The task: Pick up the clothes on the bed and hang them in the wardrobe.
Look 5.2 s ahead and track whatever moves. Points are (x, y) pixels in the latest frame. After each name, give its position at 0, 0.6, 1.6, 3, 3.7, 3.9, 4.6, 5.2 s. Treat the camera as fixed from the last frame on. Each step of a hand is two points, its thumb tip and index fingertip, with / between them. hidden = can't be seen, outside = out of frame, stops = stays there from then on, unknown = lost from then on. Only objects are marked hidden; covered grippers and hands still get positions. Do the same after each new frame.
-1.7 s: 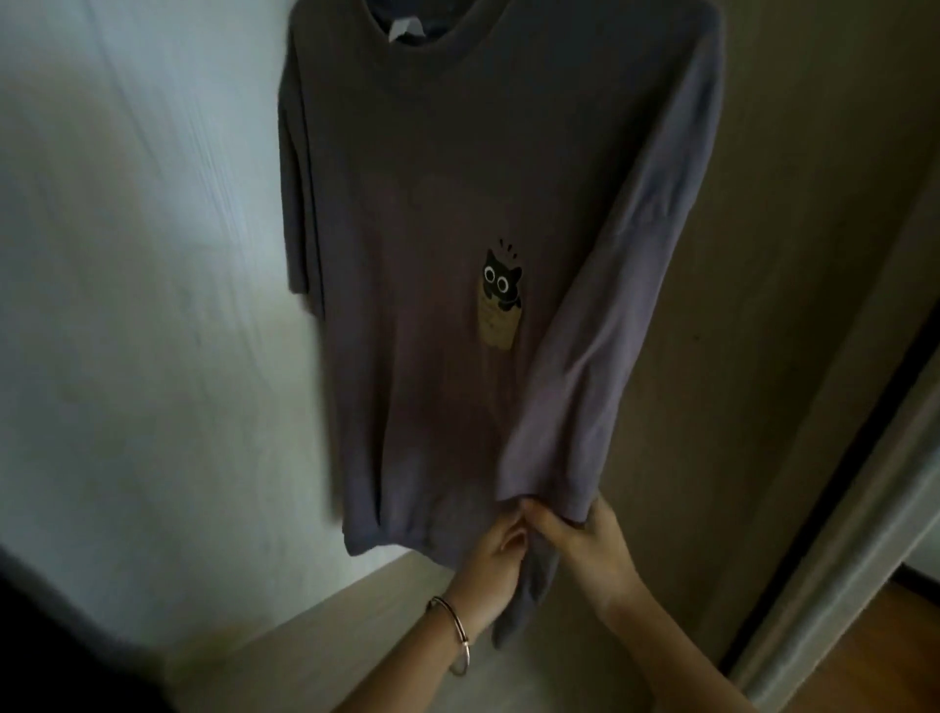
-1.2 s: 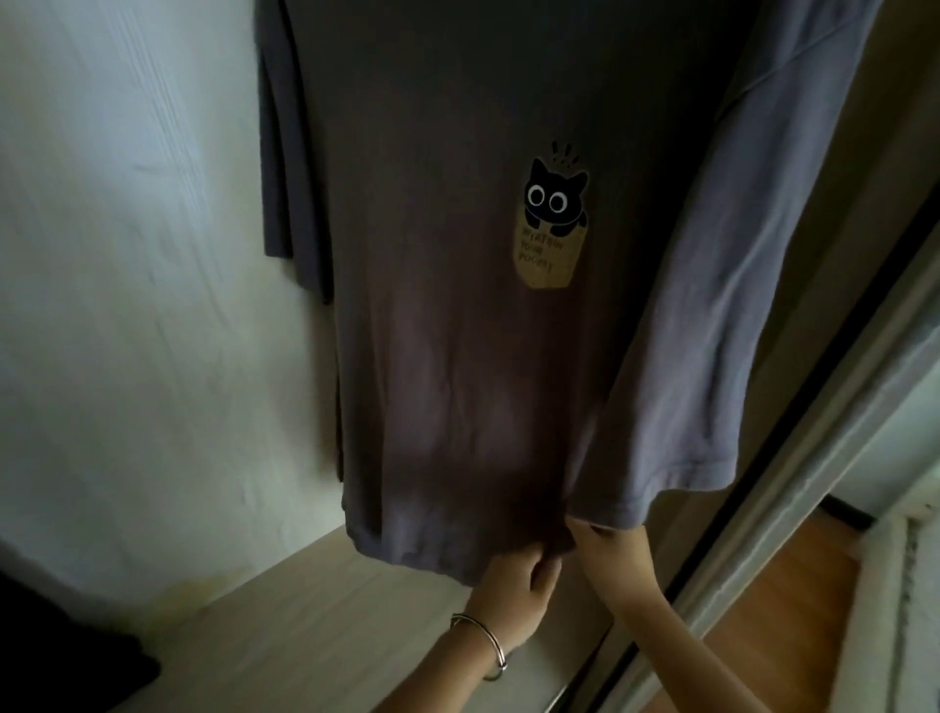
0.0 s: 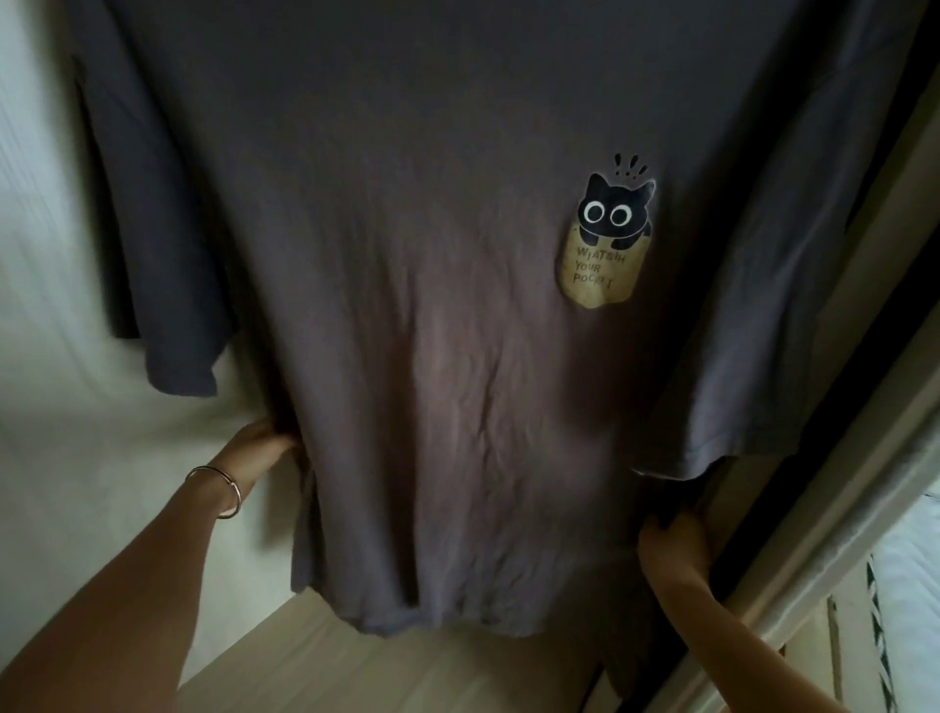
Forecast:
gray-purple T-shirt with cat print: (477, 287) (413, 287) (413, 319) (408, 357) (401, 367) (398, 364) (391, 348) (404, 357)
left hand: (306, 436)/(312, 413) (149, 462)/(158, 500) (125, 679)/(126, 698) outside outside outside outside outside
right hand: (655, 515)/(658, 523) (648, 530)/(655, 522) (638, 692)/(646, 664) outside outside outside outside outside

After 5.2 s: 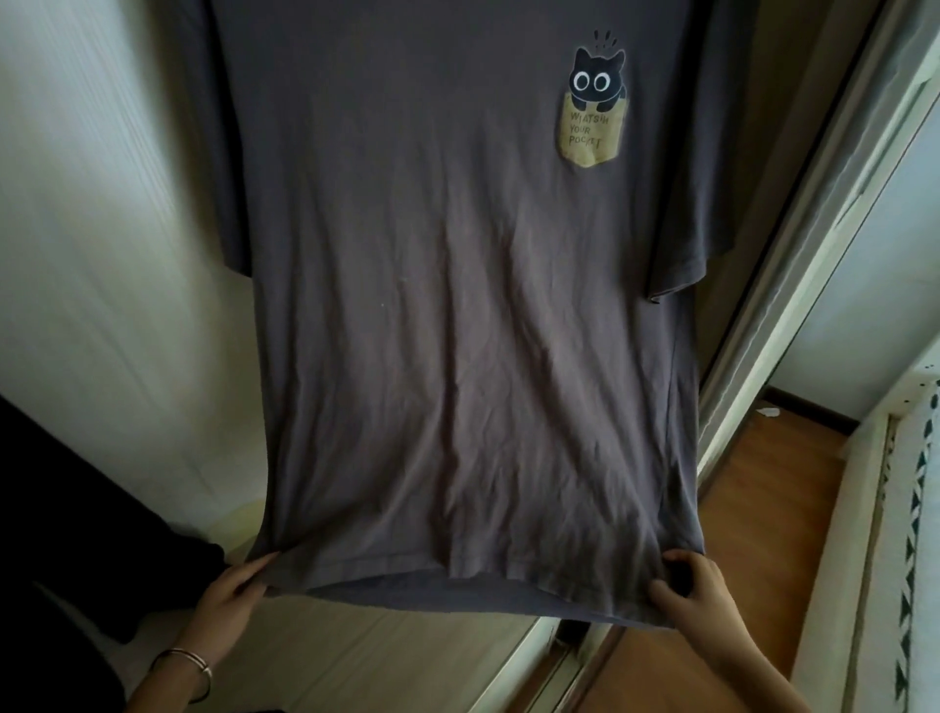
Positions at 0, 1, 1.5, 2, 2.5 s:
gray-purple T-shirt with cat print: (463, 221) (473, 214) (471, 209) (476, 207) (458, 223)
left hand: (257, 585)/(267, 559) (230, 506)/(235, 540) (244, 452)/(241, 486) (249, 563)/(248, 550) (241, 562)/(259, 581)
right hand: (650, 591)/(659, 562) (622, 593)/(640, 548) (599, 575)/(636, 521) (734, 577)/(727, 541) (761, 641)/(748, 586)

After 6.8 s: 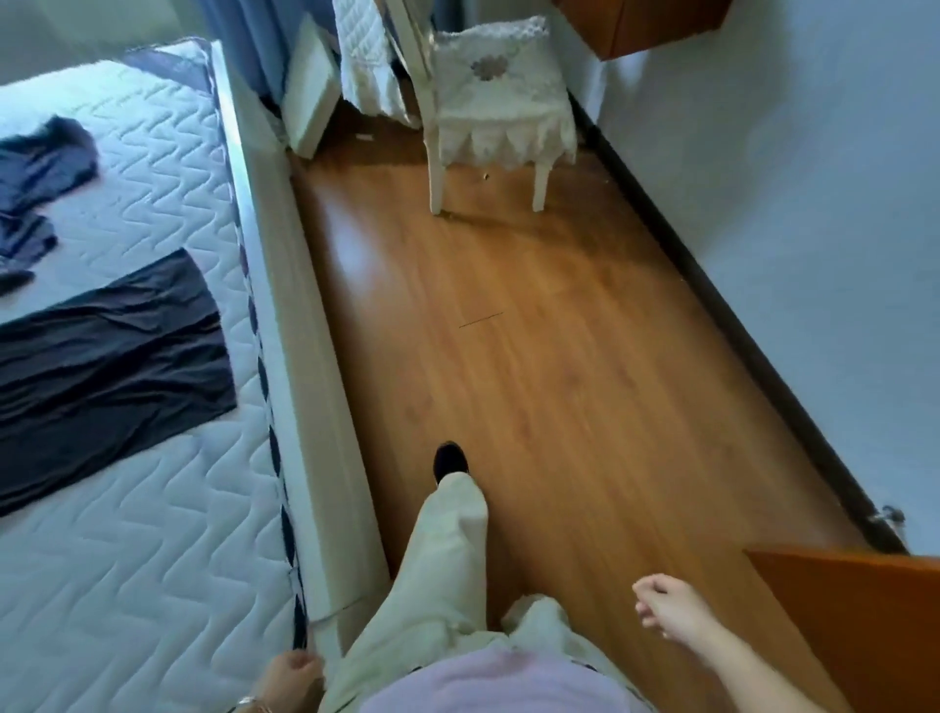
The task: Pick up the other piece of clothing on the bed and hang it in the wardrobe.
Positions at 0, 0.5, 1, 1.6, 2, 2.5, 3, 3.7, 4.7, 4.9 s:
black Li-Ning T-shirt on blue hanger: (81, 382) (81, 382) (81, 382) (81, 382) (81, 382) (81, 382) (28, 416) outside (6, 162) (77, 244)
right hand: (641, 591)/(632, 603) (478, 328)/(472, 333) (411, 160)/(411, 159) (264, 157)/(260, 153) (139, 188)/(111, 190) outside outside outside unknown

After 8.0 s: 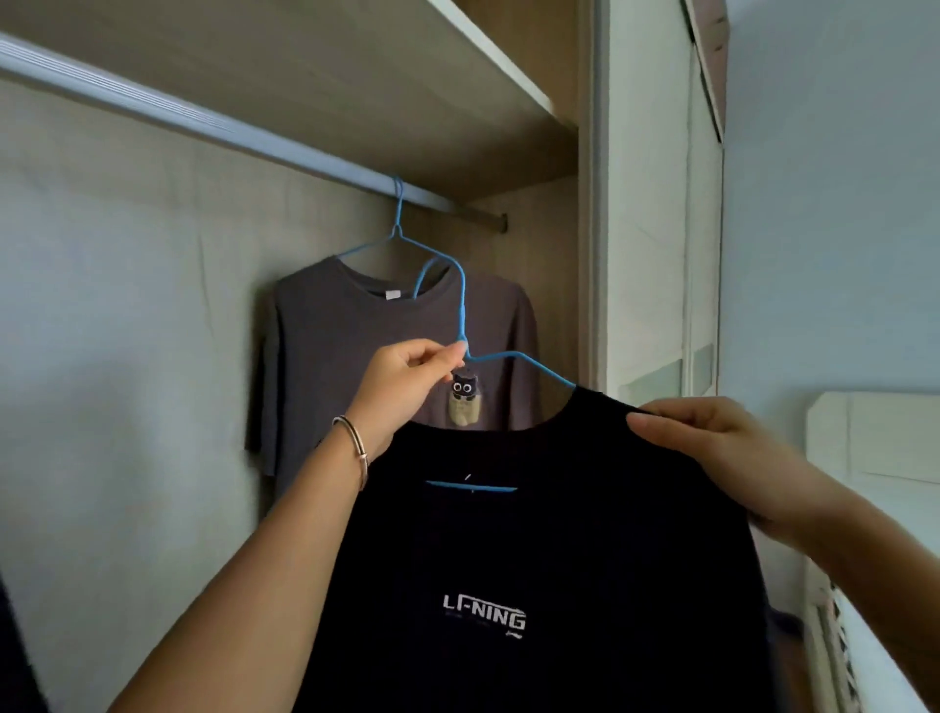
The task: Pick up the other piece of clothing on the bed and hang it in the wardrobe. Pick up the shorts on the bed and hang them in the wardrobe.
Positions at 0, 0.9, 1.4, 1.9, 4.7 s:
black Li-Ning T-shirt on blue hanger: (521, 625) (379, 348) (416, 353) (442, 391) hidden
left hand: (464, 342)/(466, 367) (384, 248)/(368, 234) (437, 236)/(424, 245) (447, 250)/(445, 267) unknown
right hand: (627, 416)/(609, 453) (422, 228)/(414, 232) (437, 260)/(430, 275) (443, 275)/(438, 280) unknown

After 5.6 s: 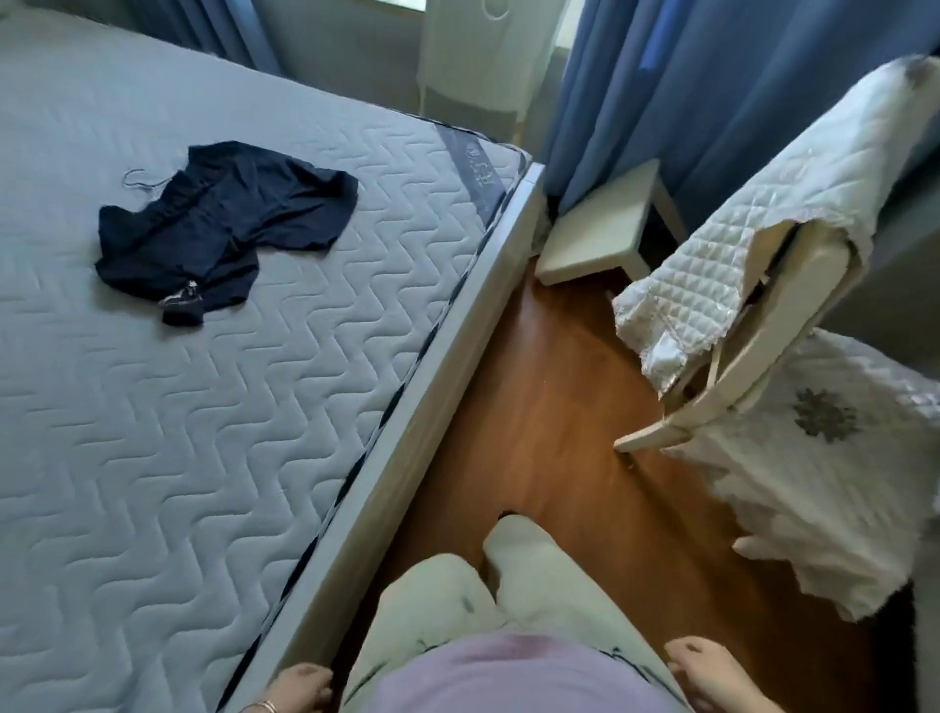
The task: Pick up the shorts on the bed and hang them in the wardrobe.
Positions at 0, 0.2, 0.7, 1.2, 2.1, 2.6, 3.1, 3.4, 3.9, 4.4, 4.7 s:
navy shorts on purple hanger: (217, 223) (217, 223) (217, 223) (217, 223) (239, 238) (215, 206) (210, 132) outside (36, 31) outside hidden
left hand: (339, 669)/(337, 668) (381, 519)/(390, 521) (352, 427)/(355, 419) (291, 283)/(291, 289) (235, 262)/(210, 262) (228, 253)/(208, 257) (150, 116)/(148, 118) outside outside unknown
right hand: (658, 644)/(655, 660) (637, 436)/(627, 443) (563, 318)/(561, 326) (389, 197)/(386, 205) (174, 182)/(165, 177) (153, 130)/(168, 141) (131, 40)/(147, 59) outside outside unknown

